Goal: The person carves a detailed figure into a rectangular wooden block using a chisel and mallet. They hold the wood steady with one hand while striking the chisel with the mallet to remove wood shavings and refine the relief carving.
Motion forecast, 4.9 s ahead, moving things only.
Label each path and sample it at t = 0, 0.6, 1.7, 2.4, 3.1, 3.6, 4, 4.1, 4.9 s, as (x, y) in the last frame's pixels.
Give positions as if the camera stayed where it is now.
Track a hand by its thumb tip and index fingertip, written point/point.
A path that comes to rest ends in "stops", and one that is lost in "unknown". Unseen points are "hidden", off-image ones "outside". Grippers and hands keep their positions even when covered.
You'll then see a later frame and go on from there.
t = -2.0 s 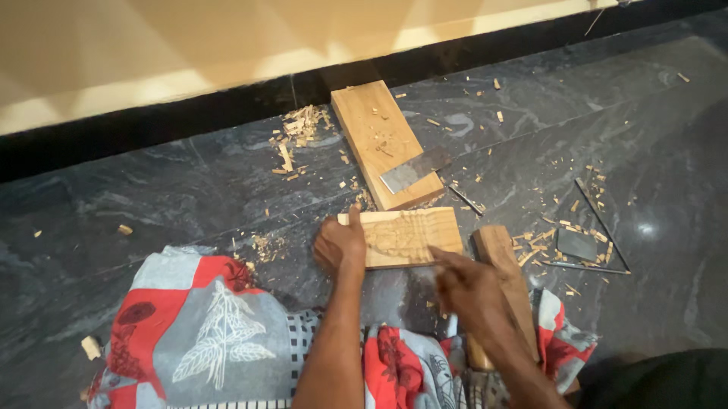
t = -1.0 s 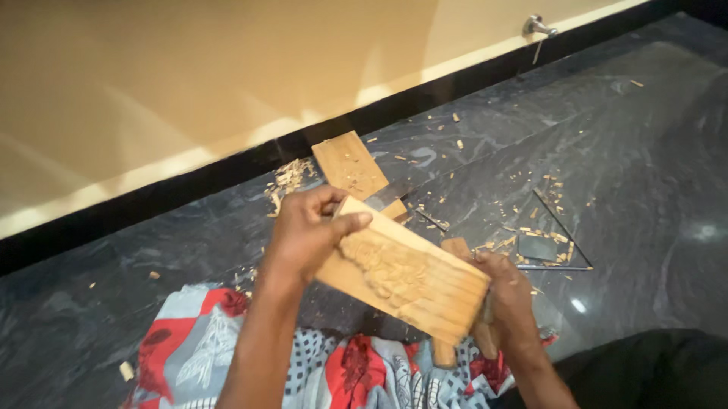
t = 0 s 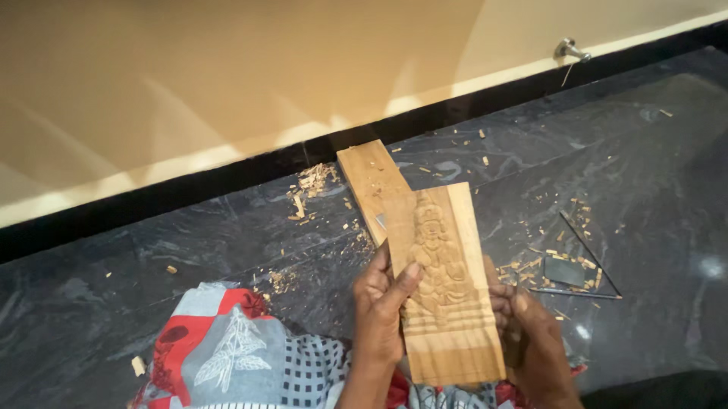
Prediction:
wooden-handled chisel: hidden (504, 305) (501, 302) (502, 303) (507, 304) (511, 306) (508, 305) (508, 305) (546, 306)
left hand: (417, 267)/(409, 233) (400, 262)/(416, 235) (397, 256)/(416, 233) (397, 256)/(416, 232) (390, 252)/(412, 234) (399, 260)/(415, 236) stops
right hand: (519, 297)/(486, 289) (485, 340)/(468, 298) (480, 337)/(460, 295) (484, 336)/(465, 297) (481, 340)/(467, 305) (485, 342)/(470, 302) (487, 338)/(470, 302) (485, 337)/(470, 302) (553, 290)/(534, 273)

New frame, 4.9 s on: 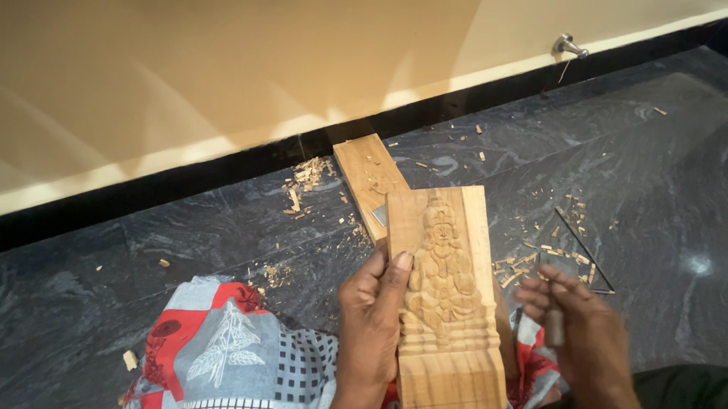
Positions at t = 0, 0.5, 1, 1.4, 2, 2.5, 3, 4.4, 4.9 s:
carved wooden relief block: (445, 298) (483, 326) (492, 336) (486, 330) (486, 329) (484, 332) (485, 338) (477, 333) (484, 339)
wooden-handled chisel: (553, 307) (712, 286) (570, 301) (553, 303) (550, 303) (543, 294) (552, 302) (530, 303) (544, 303)
left hand: (404, 258)/(421, 238) (442, 280)/(458, 267) (461, 290)/(476, 283) (455, 283)/(473, 284) (457, 281)/(474, 278) (465, 284)/(476, 280) (457, 286)/(474, 292) (469, 292)/(474, 292) (462, 290)/(474, 296)
right hand: (560, 291)/(541, 272) (695, 281)/(641, 273) (536, 310)/(532, 303) (519, 312)/(515, 306) (517, 312)/(514, 304) (515, 311)/(508, 305) (518, 315)/(514, 307) (495, 323)/(497, 321) (508, 314)/(505, 313)

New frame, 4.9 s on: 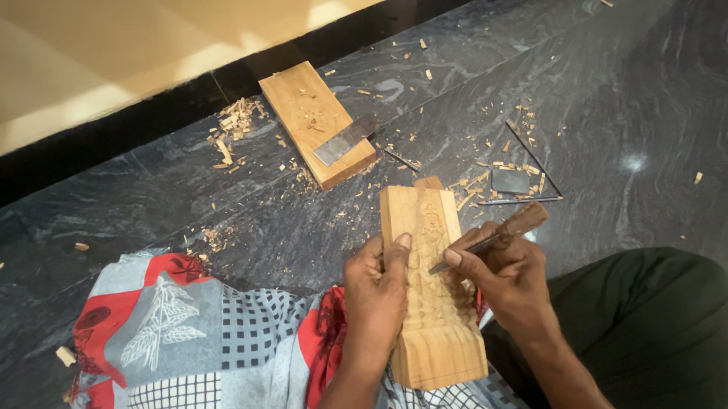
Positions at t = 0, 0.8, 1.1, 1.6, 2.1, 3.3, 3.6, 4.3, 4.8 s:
wooden-handled chisel: (490, 240) (481, 236) (487, 238) (486, 236) (478, 236) (467, 225) (463, 235) (500, 235) (490, 235)
left hand: (405, 240)/(419, 244) (411, 240)/(420, 238) (405, 241)/(420, 240) (407, 241)/(419, 243) (404, 238)/(412, 237) (416, 243)/(418, 232) (414, 242)/(413, 234) (411, 237)/(420, 231) (414, 238)/(423, 229)
right hand: (454, 257)/(452, 256) (448, 261)/(447, 264) (453, 256)/(450, 257) (449, 253)/(450, 254) (444, 252)/(444, 258) (441, 247)/(445, 253) (438, 259)/(441, 262) (465, 253)/(460, 251) (456, 255)/(454, 249)

